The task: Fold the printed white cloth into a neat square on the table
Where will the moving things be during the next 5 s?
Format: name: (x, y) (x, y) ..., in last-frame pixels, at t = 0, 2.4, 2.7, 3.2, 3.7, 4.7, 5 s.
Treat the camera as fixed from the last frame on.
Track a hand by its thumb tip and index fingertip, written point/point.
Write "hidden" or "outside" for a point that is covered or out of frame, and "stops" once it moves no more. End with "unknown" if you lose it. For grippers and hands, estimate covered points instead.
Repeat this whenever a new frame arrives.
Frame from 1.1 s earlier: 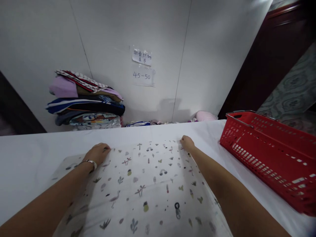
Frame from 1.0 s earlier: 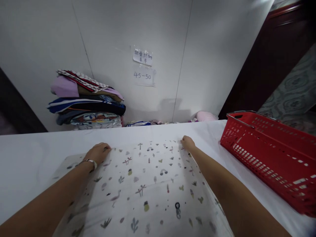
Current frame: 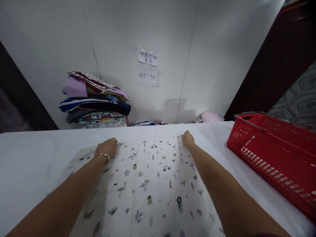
white printed cloth: (150, 181) (135, 215) (126, 223) (126, 216) (125, 215) (124, 221) (125, 222)
left hand: (115, 145)/(116, 143) outside outside outside outside outside outside
right hand: (184, 135)/(184, 134) outside/(239, 225) outside outside outside outside outside

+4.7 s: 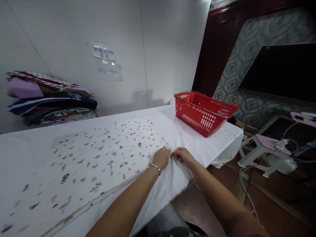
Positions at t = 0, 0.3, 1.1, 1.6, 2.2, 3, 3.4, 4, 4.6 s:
white printed cloth: (102, 157) (103, 157) (103, 156) (103, 157) (103, 157) (104, 157) (106, 156) (111, 155) (117, 155)
left hand: (168, 155)/(170, 154) (169, 154)/(170, 155) (168, 149)/(166, 152) (168, 149)/(167, 152) (168, 150)/(169, 150) (167, 156)/(169, 154) (141, 169)/(148, 164) (72, 215)/(90, 194) outside
right hand: (174, 152)/(175, 153) (174, 153)/(175, 153) (172, 153)/(174, 156) (172, 154)/(173, 156) (171, 150)/(174, 149) (173, 150)/(173, 147) (175, 153)/(173, 149) (175, 153)/(173, 153) (174, 154)/(174, 154)

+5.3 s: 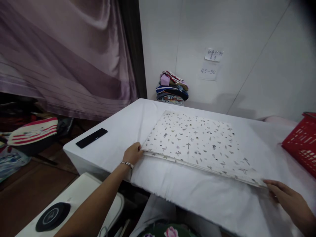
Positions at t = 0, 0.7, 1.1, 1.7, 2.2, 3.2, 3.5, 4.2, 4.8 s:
left hand: (142, 150)/(140, 151) (145, 154)/(149, 148) (146, 151)/(149, 150) (153, 159)/(158, 155) (169, 158)/(171, 157) (169, 159)/(174, 159) (167, 158)/(174, 157) (168, 152)/(172, 152) (167, 149)/(168, 151)

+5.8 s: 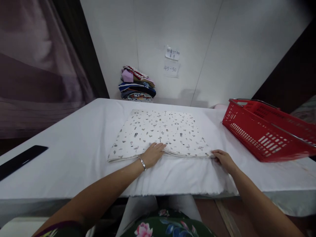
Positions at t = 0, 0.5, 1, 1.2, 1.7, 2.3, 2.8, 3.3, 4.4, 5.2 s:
left hand: (163, 153)/(163, 154) (165, 158)/(166, 161) (185, 159)/(186, 161) (184, 161)/(185, 163) (184, 160)/(186, 161) (201, 160)/(201, 162) (199, 162)/(201, 162) (205, 160)/(205, 161) (205, 161)/(207, 161) (186, 163)/(189, 161)
right hand: (213, 154)/(212, 153) (214, 153)/(213, 152) (215, 152)/(214, 151) (215, 152)/(214, 151) (214, 150)/(214, 151) (215, 150)/(216, 152) (216, 154)/(215, 152) (216, 152)/(217, 153) (213, 156)/(214, 151) (197, 162)/(193, 153)

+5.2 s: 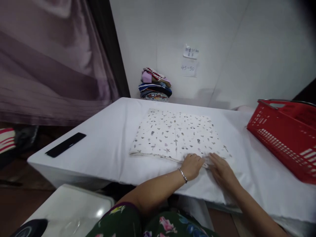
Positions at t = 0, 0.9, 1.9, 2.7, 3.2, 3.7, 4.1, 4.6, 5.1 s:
left hand: (199, 165)/(202, 163) (133, 155)/(130, 152) (131, 151)/(129, 152) (129, 153)/(134, 150) (128, 153)/(132, 151) (134, 162)/(139, 154) (144, 156)/(146, 156) (150, 161)/(150, 162) (152, 160)/(152, 162)
right hand: (212, 166)/(208, 156) (204, 171)/(200, 161) (203, 171)/(200, 161) (165, 158)/(162, 157) (160, 157)/(157, 156) (161, 161)/(157, 159) (163, 159)/(158, 157) (160, 155)/(158, 156) (159, 155)/(157, 155)

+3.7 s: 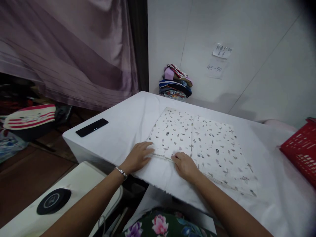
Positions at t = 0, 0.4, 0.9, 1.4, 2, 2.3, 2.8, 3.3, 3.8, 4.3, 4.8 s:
left hand: (149, 158)/(155, 151) (159, 154)/(161, 155) (164, 160)/(164, 161) (167, 160)/(166, 162) (165, 160)/(166, 160) (154, 156)/(156, 157) (146, 154)/(148, 154) (141, 157)/(145, 157) (141, 157)/(145, 157) (144, 158)/(148, 157) (149, 159)/(151, 160)
right hand: (176, 163)/(171, 160) (177, 161)/(172, 158) (175, 157)/(172, 157) (174, 157)/(172, 156) (173, 162)/(169, 157) (174, 161)/(170, 157) (175, 162)/(169, 156) (173, 162)/(169, 158) (168, 161)/(163, 156) (162, 159)/(159, 156) (161, 160)/(160, 157)

